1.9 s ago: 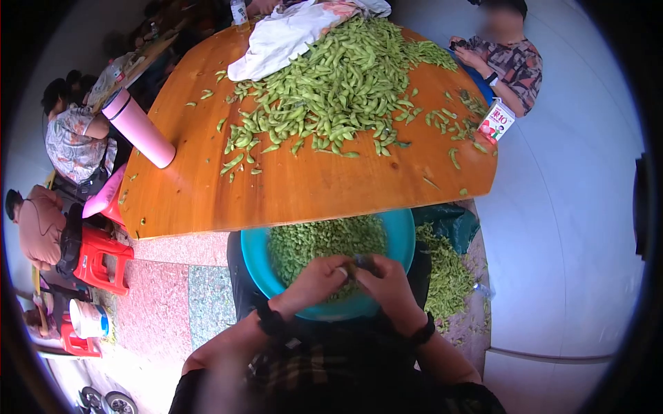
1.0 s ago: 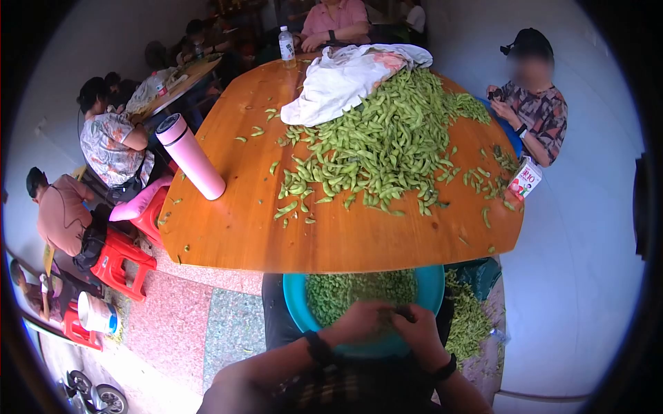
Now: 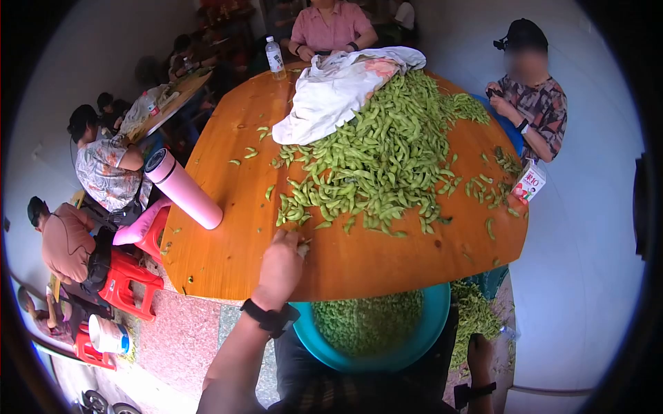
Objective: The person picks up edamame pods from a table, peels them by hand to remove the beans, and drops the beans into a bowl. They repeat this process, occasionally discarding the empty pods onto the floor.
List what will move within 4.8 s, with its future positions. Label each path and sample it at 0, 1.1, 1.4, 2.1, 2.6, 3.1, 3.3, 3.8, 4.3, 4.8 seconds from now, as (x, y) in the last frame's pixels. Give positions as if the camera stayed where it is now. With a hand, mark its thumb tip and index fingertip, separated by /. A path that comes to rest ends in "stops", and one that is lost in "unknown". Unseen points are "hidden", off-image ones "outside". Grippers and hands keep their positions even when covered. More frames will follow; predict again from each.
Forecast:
small knife with teal handle: (477, 341) (414, 328) (414, 326) (406, 338) (479, 325) (471, 335) (469, 335) (466, 331) (455, 330) (394, 318)
green edamame pod: (291, 230) (395, 320) (395, 319) (387, 327) hidden hidden hidden hidden hidden hidden
handful of green edamame pods: hidden hidden hidden hidden hidden (295, 225) (278, 242) (287, 214) (302, 216) (375, 309)
left hand: (301, 248)/(299, 240) (391, 321)/(397, 314) (393, 323)/(397, 316) (384, 327)/(391, 320) (335, 329)/(341, 324) (322, 244)/(317, 239) (291, 253)/(292, 252) (300, 224)/(288, 220) (303, 226)/(299, 221) (364, 317)/(372, 302)
right hand: (474, 340)/(475, 341) (411, 333)/(408, 340) (409, 333)/(407, 335) (403, 341)/(403, 339) (478, 328)/(477, 321) (472, 334)/(472, 336) (469, 335)/(468, 337) (467, 333)/(467, 334) (455, 333)/(454, 328) (390, 325)/(383, 332)

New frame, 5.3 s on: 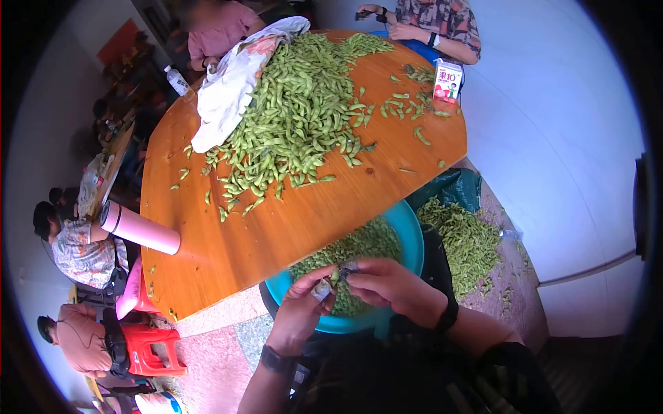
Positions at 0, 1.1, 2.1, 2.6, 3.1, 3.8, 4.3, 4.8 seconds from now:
small knife with teal handle: (352, 272) (348, 296) (342, 312) (348, 304) (351, 288) (371, 266) (391, 258) (378, 265)
handful of green edamame pods: (336, 275) (327, 291) (327, 300) (332, 297) (328, 289) (355, 271) (350, 271) (362, 270)
left hand: (324, 285)/(332, 268) (328, 300)/(328, 273) (320, 304)/(322, 284) (326, 304)/(329, 284) (308, 296)/(314, 285) (357, 279)/(353, 271) (347, 273)/(353, 267) (354, 277)/(362, 267)
right hand: (350, 280)/(342, 282) (336, 304)/(330, 298) (333, 316)/(342, 315) (336, 311)/(339, 313) (352, 291)/(345, 291) (370, 273)/(364, 275) (392, 256)/(380, 255) (374, 276)/(376, 264)

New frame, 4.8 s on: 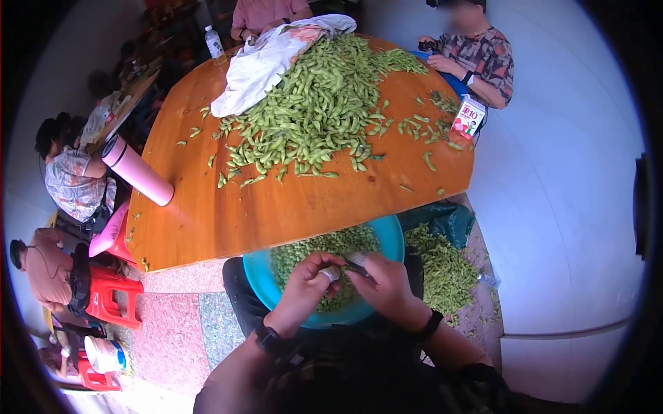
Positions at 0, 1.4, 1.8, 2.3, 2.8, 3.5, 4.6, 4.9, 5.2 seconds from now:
small knife with teal handle: (357, 268) (358, 275) (344, 271) (353, 270) (340, 272) (343, 276) (349, 277) (343, 267) (346, 271)
left hand: (332, 273)/(341, 266) (315, 267)/(312, 277) (327, 263)/(329, 274) (330, 269)/(327, 272) (329, 270)/(324, 275) (331, 275)/(331, 273) (331, 280)/(331, 274) (318, 274)/(325, 270) (323, 269)/(324, 265)
right hand: (351, 277)/(356, 266) (348, 276)/(355, 271) (342, 276)/(345, 266) (339, 277)/(341, 274) (335, 275)/(344, 274) (335, 278)/(349, 279) (339, 279)/(349, 281) (341, 272)/(340, 285) (332, 275)/(339, 281)

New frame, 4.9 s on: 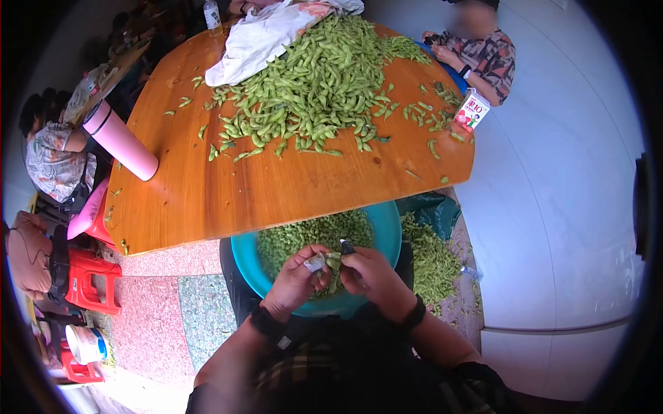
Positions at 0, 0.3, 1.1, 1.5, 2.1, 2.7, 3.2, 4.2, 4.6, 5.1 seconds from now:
small knife with teal handle: (348, 252) (351, 256) (349, 252) (356, 235) (351, 260) (355, 261) (350, 260) (372, 254) (382, 259) (382, 258)
handful of green edamame pods: (333, 258) (335, 252) (333, 256) (339, 241) (336, 253) (341, 263) (332, 249) (355, 250) (364, 255) (365, 252)
left hand: (321, 259)/(328, 255) (326, 253)/(328, 250) (326, 269)/(329, 268) (340, 275)/(346, 264) (330, 262)/(338, 246) (331, 269)/(339, 250) (332, 265)/(338, 250) (343, 256)/(345, 260) (358, 254)/(356, 255) (361, 254)/(360, 253)
right hand: (346, 257)/(344, 271) (337, 260)/(343, 267) (337, 264)/(341, 267) (344, 246)/(348, 250) (352, 267)/(353, 277) (348, 266)/(347, 271) (346, 268)/(347, 273) (368, 258)/(370, 263) (379, 264)/(376, 274) (375, 262)/(372, 267)

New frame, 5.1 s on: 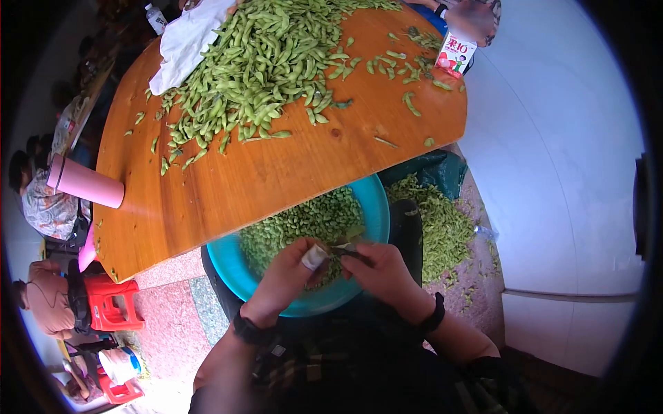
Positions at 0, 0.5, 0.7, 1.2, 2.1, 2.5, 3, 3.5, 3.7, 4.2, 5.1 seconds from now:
small knife with teal handle: (354, 254) (351, 253) (406, 217) (345, 266) (396, 264) (334, 263) (315, 279) (449, 258) (452, 275) (427, 270) (405, 271)
handful of green edamame pods: (333, 249) (330, 250) (303, 254) (326, 259) (296, 261) (305, 260) (308, 280) hidden hidden hidden hidden
left hand: (325, 254)/(327, 251) (315, 260)/(326, 256) (304, 252)/(317, 242) (317, 259)/(330, 244) (292, 254)/(301, 250) (288, 245)/(296, 241) (310, 279)/(315, 281) (306, 259)/(305, 253) (324, 264)/(317, 261) (300, 241)/(298, 247) (341, 244)/(338, 249)
right hand: (345, 260)/(344, 265) (345, 264)/(348, 274) (401, 224)/(397, 223) (340, 275)/(345, 266) (382, 271)/(390, 264) (321, 267)/(334, 266) (316, 291)/(324, 283) (448, 267)/(448, 249) (452, 280)/(451, 271) (424, 273)/(429, 270) (399, 272)/(404, 268)

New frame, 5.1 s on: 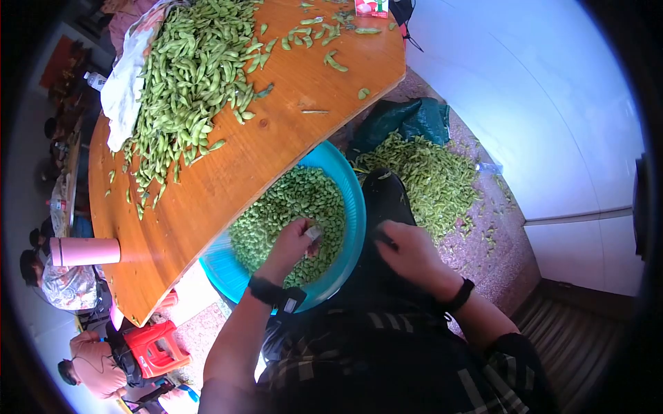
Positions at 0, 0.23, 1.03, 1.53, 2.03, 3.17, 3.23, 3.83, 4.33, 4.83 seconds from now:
small knife with teal handle: (385, 239) (330, 244) (467, 214) (416, 217) (231, 202) (196, 197) (199, 196) (189, 200) (198, 199) (194, 200)
green edamame pod husk: (311, 225) (314, 238) (358, 219) hidden hidden hidden hidden hidden hidden hidden
green edamame pod: hidden hidden hidden (146, 147) (162, 181) (188, 200) (189, 202) (185, 204) (195, 208) (188, 208)
left hand: (318, 228)/(318, 233) (316, 237)/(319, 251) (358, 234)/(361, 224) (159, 152)/(152, 146) (166, 192)/(150, 172) (188, 211)/(183, 189) (187, 209)/(184, 189) (181, 210)/(194, 201) (190, 211)/(199, 197) (188, 211)/(196, 200)
right hand: (379, 242)/(385, 235) (329, 251)/(333, 241) (458, 220)/(458, 210) (412, 222)/(409, 212) (239, 216)/(225, 195) (195, 205)/(194, 212) (198, 204)/(195, 210) (188, 213)/(191, 212) (200, 212)/(201, 215) (196, 212)/(198, 216)

